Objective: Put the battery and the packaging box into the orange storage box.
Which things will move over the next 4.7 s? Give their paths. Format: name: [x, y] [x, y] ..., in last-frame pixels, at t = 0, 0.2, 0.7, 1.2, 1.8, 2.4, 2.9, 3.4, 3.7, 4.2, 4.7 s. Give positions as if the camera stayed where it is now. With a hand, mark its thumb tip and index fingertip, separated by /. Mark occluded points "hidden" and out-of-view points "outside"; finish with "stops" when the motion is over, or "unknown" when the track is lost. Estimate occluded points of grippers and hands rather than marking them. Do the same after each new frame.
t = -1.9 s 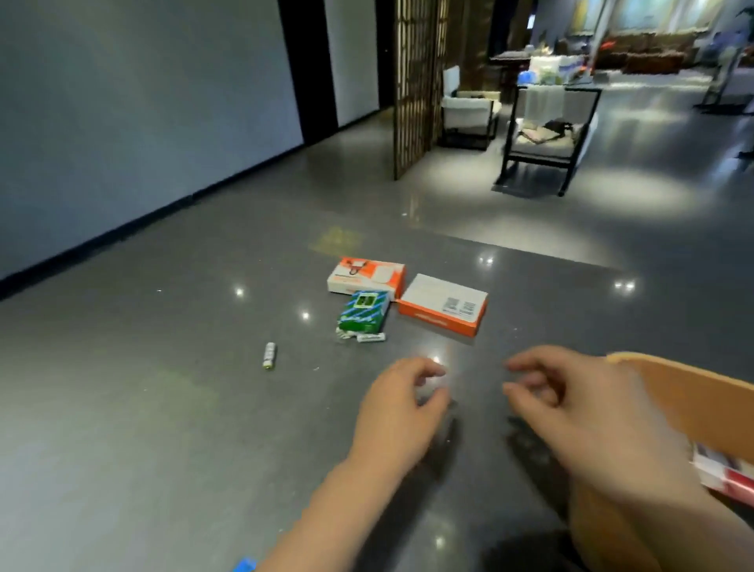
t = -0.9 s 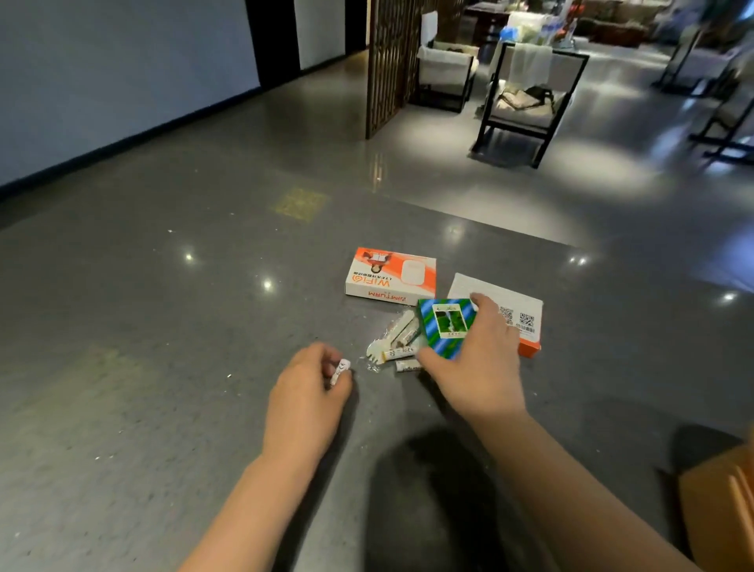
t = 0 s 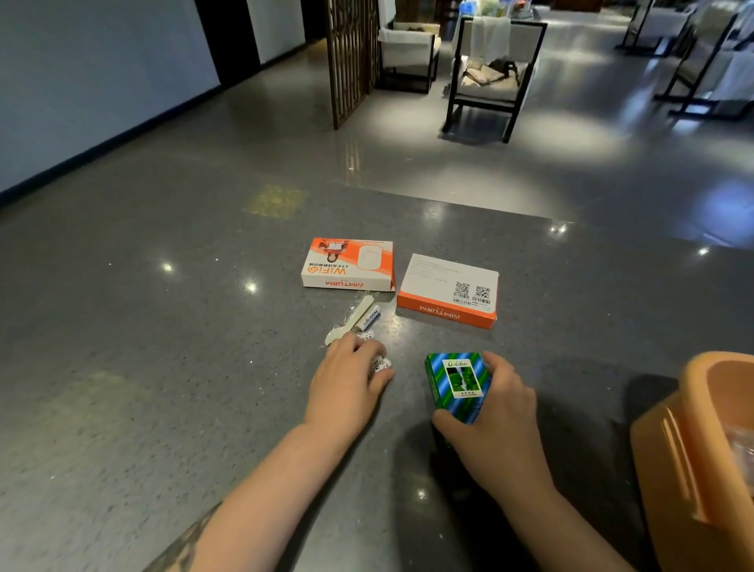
green and blue striped card box: [458, 383] [453, 391] [446, 397] [446, 397] [495, 399] outside outside outside stops
white battery: [378, 364] [367, 395] [363, 414] [376, 422] [416, 416] hidden outside outside outside hidden hidden
white battery: [384, 366] [377, 393] [379, 411] [394, 417] [406, 383] outside outside outside outside hidden hidden
left hand: [394, 366]/[384, 352] [390, 393]/[376, 379] [382, 446]/[396, 371] [398, 445]/[417, 387] [427, 428]/[420, 362] outside outside outside outside outside [397, 428]/[392, 405]
right hand: [430, 413]/[479, 346] [427, 420]/[474, 352] [420, 427]/[467, 356] [420, 427]/[468, 357] [461, 430]/[507, 349] outside outside outside outside outside [517, 434]/[510, 391]

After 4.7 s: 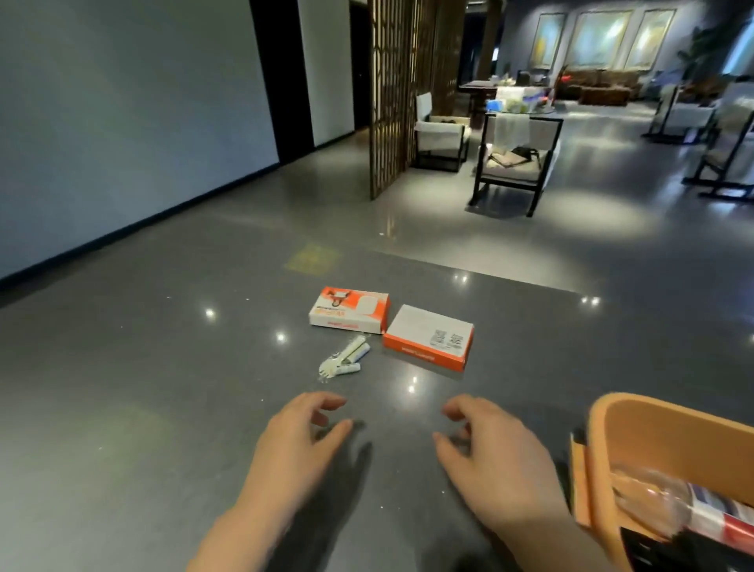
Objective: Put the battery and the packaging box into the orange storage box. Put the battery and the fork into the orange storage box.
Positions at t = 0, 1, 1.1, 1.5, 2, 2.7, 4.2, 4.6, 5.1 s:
orange and white WiFi box: [349, 310] [358, 314] [360, 307] [489, 320] [685, 438] [692, 442] outside stops
orange and white box with QR codes: [429, 336] [429, 334] [438, 327] [654, 402] outside outside hidden hidden hidden
left hand: [351, 426]/[350, 408] [355, 329]/[365, 283] [358, 325]/[364, 274] [509, 379]/[504, 278] outside/[718, 382] outside/[747, 381] [589, 417]/[580, 386] [349, 439]/[348, 416] [355, 368]/[350, 352]
right hand: [432, 431]/[436, 402] [425, 357]/[440, 313] [433, 352]/[450, 304] [650, 460]/[669, 347] outside outside [725, 492]/[698, 440] [402, 452]/[388, 421] [362, 357]/[365, 341]

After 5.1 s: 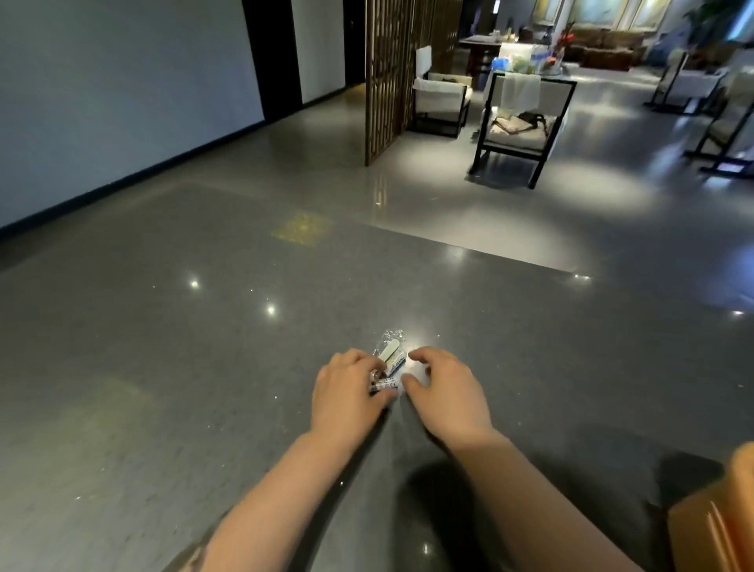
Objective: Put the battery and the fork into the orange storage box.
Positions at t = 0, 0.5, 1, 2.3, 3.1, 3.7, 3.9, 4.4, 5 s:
white battery: [384, 383] [367, 379] [367, 391] outside outside outside outside hidden hidden
white battery: [396, 364] [408, 354] [420, 388] outside outside hidden hidden hidden hidden
white plastic fork in clear wrapper: [386, 353] [377, 357] [378, 374] outside outside outside outside hidden hidden
left hand: [398, 387]/[389, 366] [375, 377]/[362, 375] [377, 394]/[374, 370] outside outside outside outside outside outside
right hand: [407, 374]/[407, 351] [394, 362]/[400, 346] [412, 406]/[414, 367] outside outside outside outside outside outside

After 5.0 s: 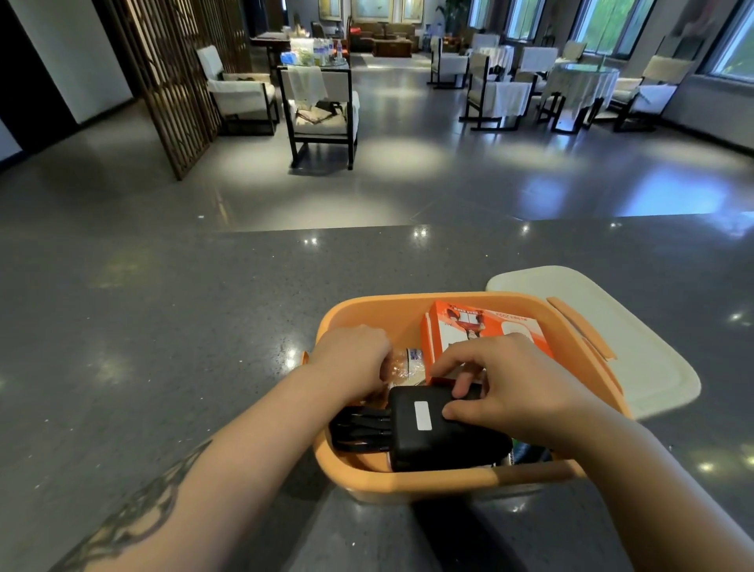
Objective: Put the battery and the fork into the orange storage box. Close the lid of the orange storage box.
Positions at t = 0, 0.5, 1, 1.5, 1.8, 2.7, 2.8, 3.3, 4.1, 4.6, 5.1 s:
white lid with orange handle: [595, 334] [595, 334] [595, 334] [587, 335] [632, 319] [461, 370] [467, 383] [454, 387] [454, 384] [476, 384] [476, 384]
left hand: [377, 377]/[384, 374] [450, 319]/[443, 312] [585, 306]/[582, 297] [560, 285]/[537, 305] [540, 287]/[524, 299] [374, 356]/[380, 333] [394, 361]/[398, 338] [536, 368]/[532, 323] [500, 366]/[498, 326] [352, 394]/[335, 364] [345, 385]/[333, 375]
right hand: [439, 405]/[424, 371] [484, 380]/[475, 352] [634, 349]/[623, 332] [571, 317]/[575, 312] [617, 297]/[616, 291] [443, 344]/[424, 335] [450, 354]/[433, 345] [556, 363]/[574, 327] [540, 362]/[537, 327] [358, 418]/[335, 366] [355, 416]/[337, 366]

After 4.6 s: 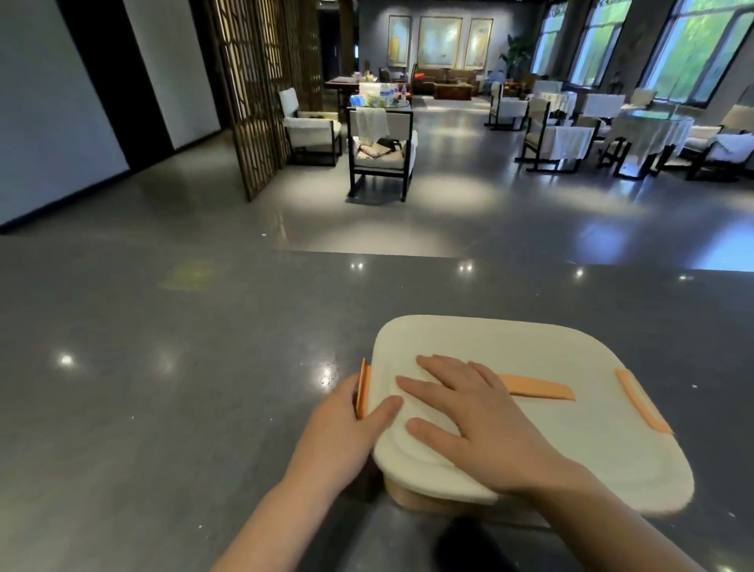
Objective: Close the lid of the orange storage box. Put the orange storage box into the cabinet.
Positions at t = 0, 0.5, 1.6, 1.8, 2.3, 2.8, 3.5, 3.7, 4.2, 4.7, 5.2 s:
orange storage box: [507, 495] [507, 495] [516, 472] [569, 533] outside hidden hidden hidden hidden hidden hidden
white lid with orange handle: [524, 403] [524, 403] [527, 428] [587, 497] hidden hidden hidden hidden hidden hidden hidden
left hand: [406, 400]/[392, 372] [400, 392]/[390, 381] [416, 382]/[405, 340] [475, 409]/[466, 359] outside unknown
right hand: [412, 419]/[392, 374] [409, 418]/[394, 374] [649, 450]/[657, 413] outside unknown

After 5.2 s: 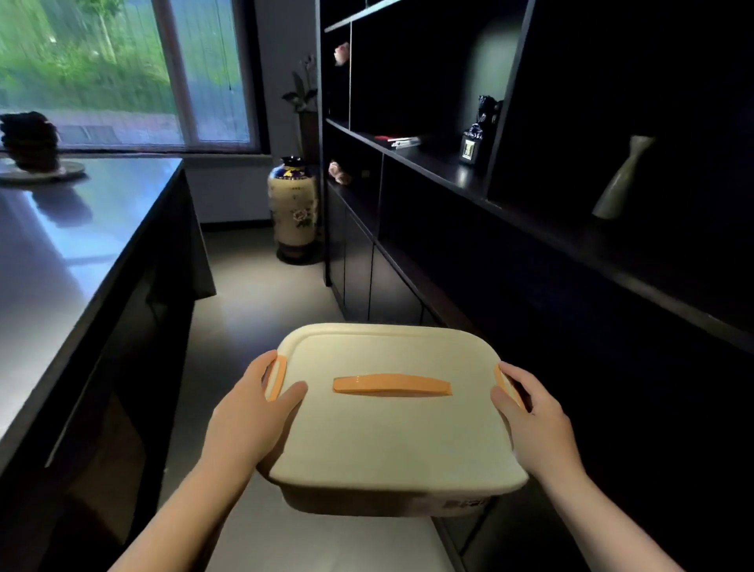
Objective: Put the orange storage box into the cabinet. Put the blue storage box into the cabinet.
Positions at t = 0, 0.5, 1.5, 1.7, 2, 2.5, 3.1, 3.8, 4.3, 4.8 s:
orange storage box: [391, 439] [375, 289] [414, 233] [414, 227] [417, 225] [427, 231] hidden hidden hidden hidden
white lid with orange handle: [391, 401] [382, 272] [422, 226] [421, 220] [424, 218] [434, 224] hidden hidden hidden hidden
left hand: [303, 377]/[278, 348] [343, 262]/[330, 245] [412, 234]/[416, 226] [406, 243]/[416, 246] [413, 241]/[424, 243] [456, 300]/[473, 303] outside unknown
right hand: [494, 387]/[497, 365] [452, 290]/[461, 279] [435, 254]/[447, 256] [414, 250]/[428, 257] [418, 244]/[434, 249] [456, 337]/[484, 342] unknown

